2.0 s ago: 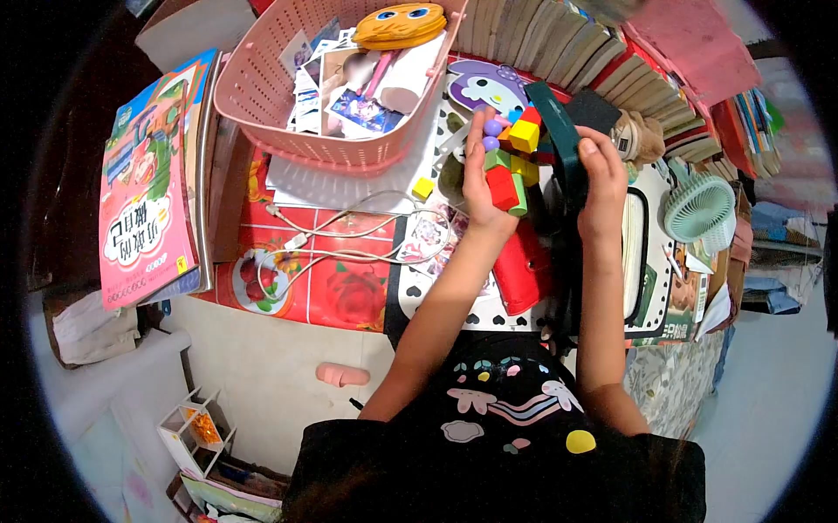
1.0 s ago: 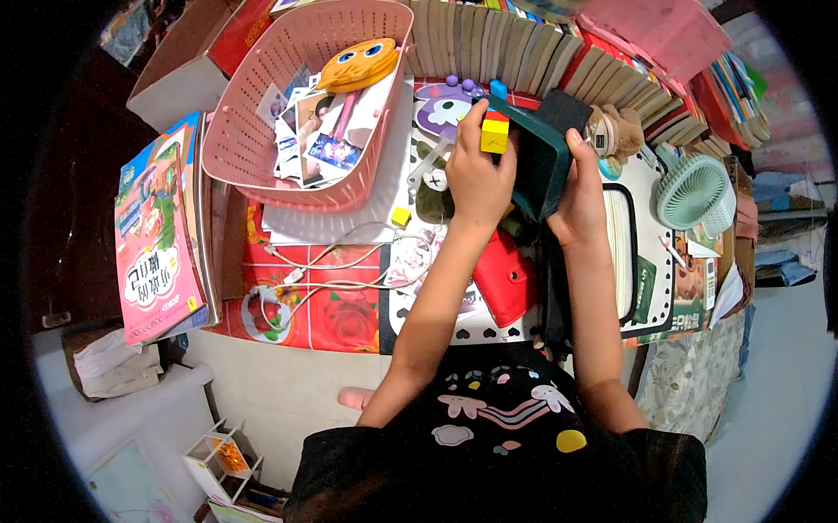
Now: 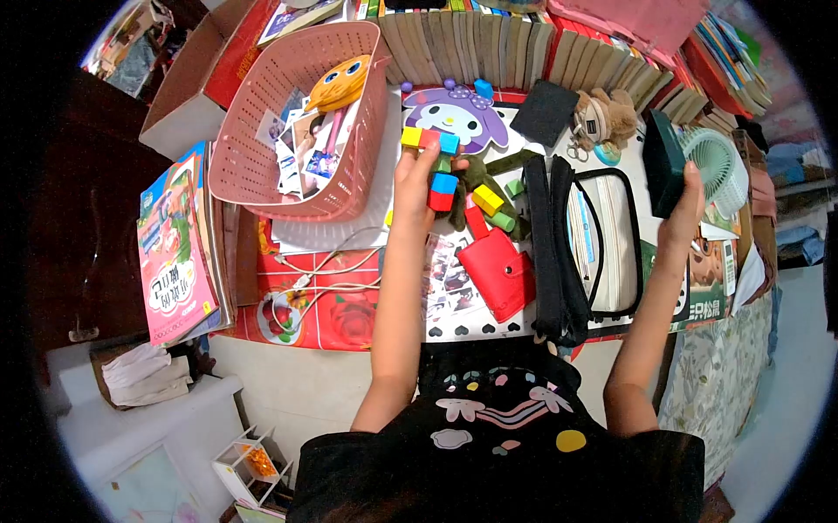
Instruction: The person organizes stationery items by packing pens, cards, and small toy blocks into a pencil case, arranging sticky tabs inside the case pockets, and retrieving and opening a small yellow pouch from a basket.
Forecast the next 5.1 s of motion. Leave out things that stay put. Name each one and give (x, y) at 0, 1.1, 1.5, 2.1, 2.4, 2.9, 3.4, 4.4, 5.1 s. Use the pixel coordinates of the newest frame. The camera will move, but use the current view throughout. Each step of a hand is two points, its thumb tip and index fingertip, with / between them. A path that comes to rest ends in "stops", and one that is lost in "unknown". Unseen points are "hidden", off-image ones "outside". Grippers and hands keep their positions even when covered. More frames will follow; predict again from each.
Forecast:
dark green box: (665, 163) (651, 216) stops
yellow-red-blue block stack: (429, 140) (550, 233) (639, 283) (645, 275) (650, 277) (627, 235) (606, 206) (573, 194) (573, 194)
red-blue block pair: (443, 192) (433, 235) (430, 252) stops
black pencil case with white lining: (576, 248) (576, 248) (576, 248) (570, 247) (567, 249) (569, 253) (583, 242) (560, 239) (573, 242)
left hand: (432, 142)/(439, 138) (559, 260)/(572, 208) (613, 297)/(634, 243) (601, 253)/(620, 251) (604, 259)/(615, 258) (594, 190)/(609, 192) (603, 193)/(611, 191) (564, 180)/(562, 169) (433, 261)/(411, 241)
right hand: (689, 165)/(677, 159) (590, 261)/(616, 209) (635, 298)/(653, 272) (651, 280)/(645, 266) (657, 279)/(649, 270) (633, 237)/(633, 235) (610, 213)/(612, 207) (593, 208)/(582, 197) (525, 160)/(521, 142)

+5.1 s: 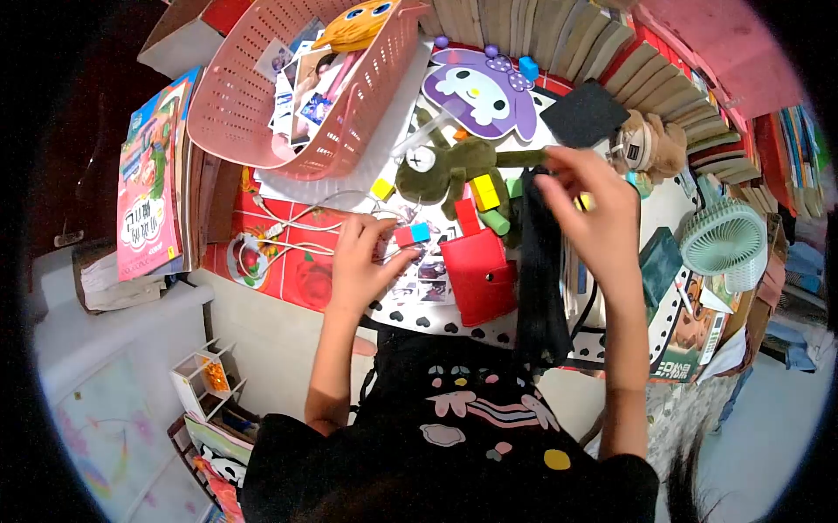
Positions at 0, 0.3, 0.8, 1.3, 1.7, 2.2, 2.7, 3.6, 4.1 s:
red-blue block pair: (412, 235) (411, 230) (397, 216) (645, 222) (630, 230) (618, 235) (596, 217) hidden hidden
left hand: (412, 249)/(393, 223) (409, 248)/(398, 224) (403, 236)/(390, 213) (627, 249)/(646, 206) (612, 201)/(620, 207) (616, 201)/(621, 200) (620, 207)/(623, 204) (359, 238)/(359, 231) (450, 228)/(460, 204)
right hand: (547, 182)/(550, 158) (490, 184)/(497, 175) (461, 187)/(481, 173) (654, 243)/(659, 222) (634, 237)/(634, 238) (624, 245)/(628, 246) (616, 227)/(615, 216) (595, 256)/(593, 225) (611, 234)/(615, 215)

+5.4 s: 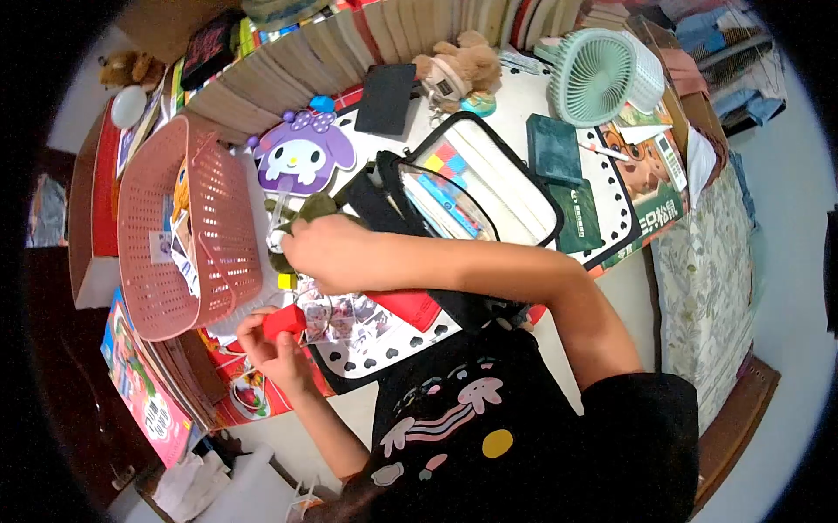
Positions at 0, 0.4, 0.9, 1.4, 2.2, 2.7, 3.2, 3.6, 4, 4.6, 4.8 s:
long yellow block: hidden (495, 159) (485, 172) (472, 184) stops
long red block: (284, 323) (349, 177) (307, 256) (306, 277) (509, 141) (521, 178) (506, 198) (487, 207) (475, 202) stops
black pencil case with white lining: (456, 209) (456, 209) (456, 209) (450, 223) (476, 211) (473, 215) (473, 214) (466, 221) (465, 221) stops
left hand: (283, 333)/(260, 318) (351, 144)/(367, 149) (290, 247)/(296, 236) (289, 270)/(290, 259) (503, 137)/(495, 126) (480, 170)/(492, 161) (484, 169)/(488, 164) (478, 173)/(482, 167) stops
right hand: (323, 276)/(306, 250) (501, 163)/(501, 148) (494, 174)/(491, 166) (493, 176)/(485, 170) (518, 155)/(510, 138) (529, 185)/(528, 170) (522, 197)/(512, 193) (510, 207)/(500, 199) (505, 203)/(501, 196) (501, 197)/(498, 190) (503, 193)/(496, 186)

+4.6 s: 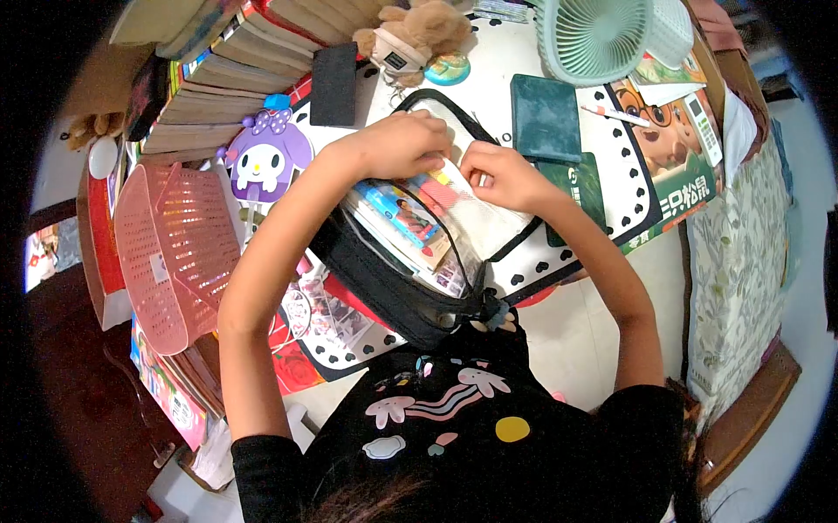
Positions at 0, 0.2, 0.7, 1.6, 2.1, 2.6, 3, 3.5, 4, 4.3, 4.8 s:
small yellow cube: hidden hidden (255, 292) (384, 242) (483, 162) (472, 170) (456, 185) stops
black pencil case with white lining: (419, 225) (418, 229) (421, 219) (369, 242) (415, 223) (413, 229) (419, 228) (420, 227) (406, 225) stops
left hand: (434, 167)/(443, 157) (432, 164)/(442, 150) (269, 301)/(260, 301) (392, 248)/(376, 221) (445, 163)/(455, 150) (450, 162)/(448, 152) (446, 162)/(448, 154) (436, 172)/(432, 162) (258, 317)/(255, 311) (278, 292)/(265, 291) (294, 279)/(281, 279)
right hand: (471, 187)/(467, 178) (473, 182)/(464, 174) (467, 173)/(455, 161) (397, 254)/(381, 222) (481, 165)/(492, 159) (480, 178)/(484, 173) (470, 182)/(472, 178) (470, 182)/(468, 168) (446, 195)/(439, 175) (435, 179)/(428, 161) (434, 184)/(426, 172)

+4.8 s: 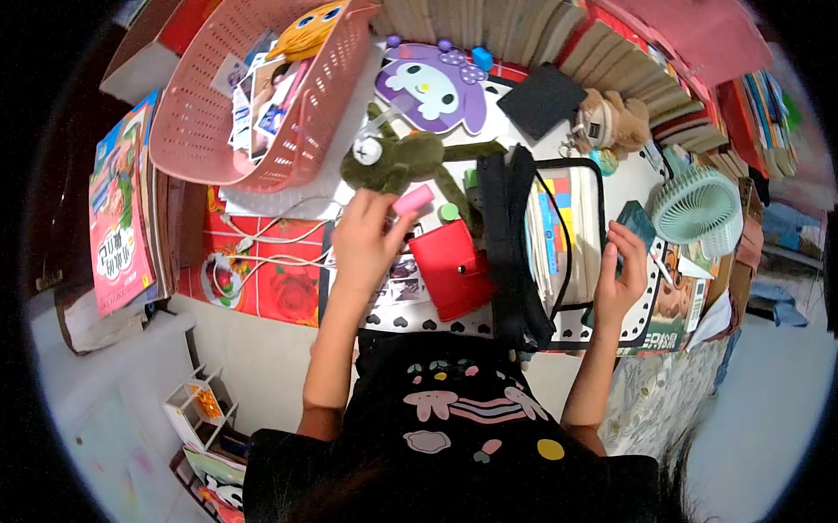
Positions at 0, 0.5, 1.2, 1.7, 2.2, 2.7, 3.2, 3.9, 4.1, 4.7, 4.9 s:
pink cylinder block: (412, 200) (618, 213) (619, 217) (623, 237) (616, 239) (592, 217) (575, 206) (570, 200) hidden hidden hidden
green rectangular block: (471, 179) hidden hidden (444, 152) hidden hidden hidden hidden hidden hidden (467, 164)
black pencil case with white lining: (540, 246) (540, 246) (540, 246) (540, 246) (540, 246) (540, 246) (522, 241) (531, 244) stops
left hand: (413, 215)/(395, 204) (614, 204)/(629, 182) (460, 186)/(465, 164) (446, 168)/(439, 145) (451, 163)/(451, 153) (530, 130)/(550, 122) (575, 184)/(580, 182) (579, 185)/(585, 177) (588, 176)/(593, 170) (430, 211)/(421, 194) (453, 223)/(441, 199)
right hand: (607, 245)/(608, 234) (617, 228)/(628, 207) (618, 224)/(620, 210) (626, 243)/(625, 228) (617, 245)/(617, 233) (599, 226)/(606, 217) (584, 212)/(588, 210) (591, 206)/(586, 197) (586, 209)/(582, 200) (595, 210)/(597, 203) (608, 220)/(609, 211)

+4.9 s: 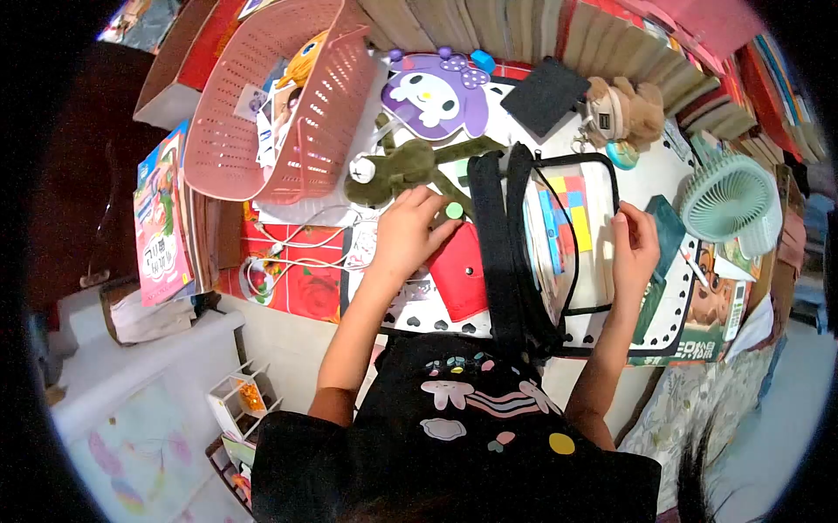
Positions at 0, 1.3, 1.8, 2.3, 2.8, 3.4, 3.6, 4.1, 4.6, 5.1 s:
green cylinder block: (454, 211) (605, 180) (603, 178) (598, 181) (595, 173) (596, 177) (597, 178) (596, 177) (575, 175) (568, 174)
left hand: (454, 226)/(441, 203) (591, 167)/(594, 163) (589, 167)/(594, 162) (591, 163)/(595, 158) (589, 161)/(593, 157) (550, 179)/(544, 170) (548, 177)/(545, 171) (562, 198)/(565, 196) (543, 155)/(543, 152) (556, 175)/(544, 157)
right hand: (619, 216)/(621, 206) (614, 190)/(620, 181) (611, 190)/(618, 181) (600, 192)/(605, 181) (595, 183)/(600, 172) (595, 184)/(601, 175) (596, 186)/(603, 175) (596, 187)/(601, 174) (594, 184)/(594, 173) (590, 173)/(588, 161)

